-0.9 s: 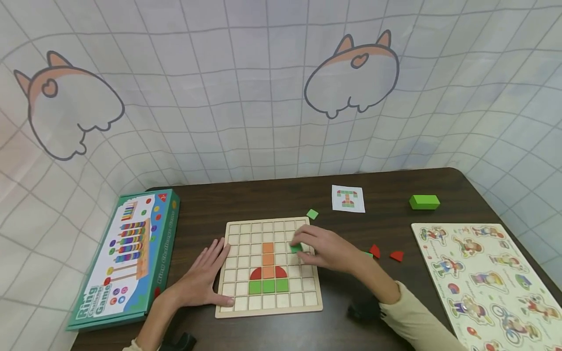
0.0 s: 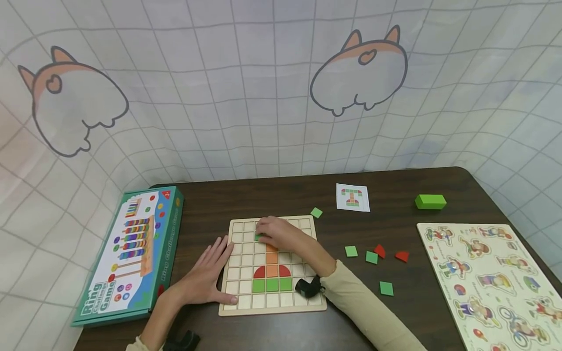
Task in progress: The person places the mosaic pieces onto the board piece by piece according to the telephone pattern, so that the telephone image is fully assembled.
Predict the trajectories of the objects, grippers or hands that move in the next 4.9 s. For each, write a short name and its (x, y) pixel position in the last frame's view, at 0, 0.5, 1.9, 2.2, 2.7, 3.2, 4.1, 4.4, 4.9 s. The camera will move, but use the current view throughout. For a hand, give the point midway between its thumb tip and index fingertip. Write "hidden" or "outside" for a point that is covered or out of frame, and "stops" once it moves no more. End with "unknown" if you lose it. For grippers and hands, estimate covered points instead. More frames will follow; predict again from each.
dark green square tile: (371, 257) (371, 257) (369, 263) (361, 257) (284, 228) (270, 236) stops
right hand: (258, 237) (261, 235) (367, 269) (355, 258) (284, 229) (269, 235) (336, 271) (367, 275) (379, 285)

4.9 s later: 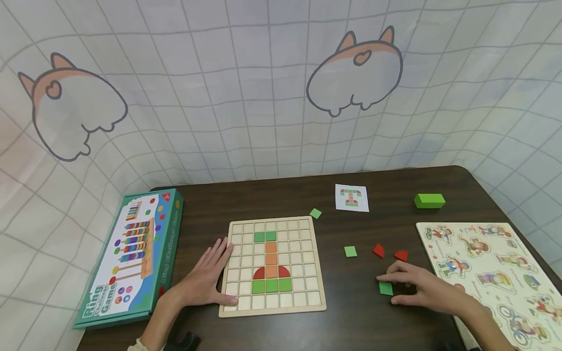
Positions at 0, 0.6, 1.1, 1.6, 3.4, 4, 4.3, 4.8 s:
dark green square tile: (385, 288) (378, 280) (300, 239) (281, 235) stops
red quarter-circle tile: (401, 255) (401, 255) (401, 255) (401, 255) (401, 253) (379, 234) (328, 219) (293, 228)
right hand: (378, 285) (369, 278) (298, 240) (280, 235) (393, 253) (371, 235) (323, 221) (290, 227)

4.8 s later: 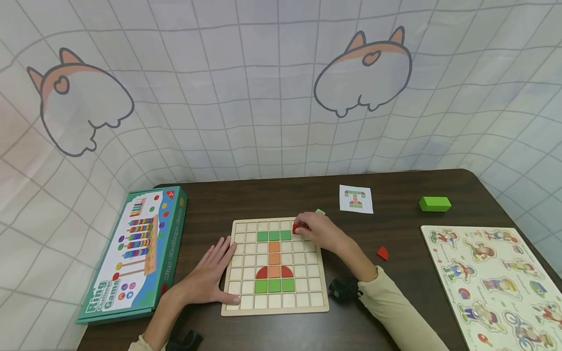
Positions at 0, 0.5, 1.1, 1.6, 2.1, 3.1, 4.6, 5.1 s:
red quarter-circle tile: (383, 253) (383, 253) (383, 253) (381, 253) (385, 252) (384, 250) (251, 238) (251, 238)
right hand: (294, 227) (293, 233) (362, 235) (374, 251) (377, 252) (376, 247) (251, 235) (254, 235)

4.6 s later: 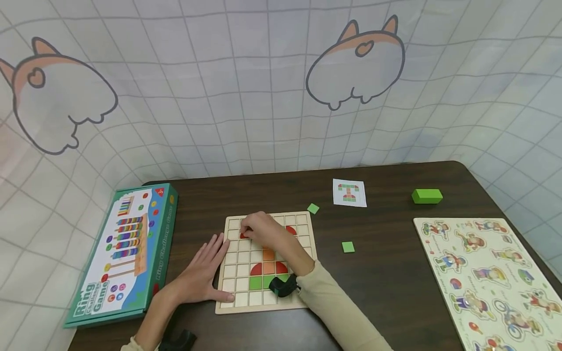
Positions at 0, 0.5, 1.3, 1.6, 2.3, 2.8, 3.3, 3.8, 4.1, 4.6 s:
right hand: (244, 232) (248, 232) (360, 270) (360, 271) (351, 269) (350, 269) (347, 267) (352, 261) stops

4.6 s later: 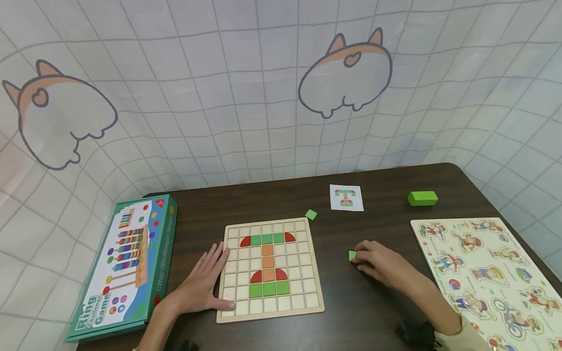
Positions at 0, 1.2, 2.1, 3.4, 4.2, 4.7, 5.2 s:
light green square tile: (353, 255) (307, 249) (292, 248) stops
light green square tile: (311, 214) (311, 214) (311, 214) (318, 221) (250, 245) (243, 251) (242, 253)
right hand: (352, 263) (307, 250) (288, 249) (313, 221) (247, 248) (243, 255) (241, 254)

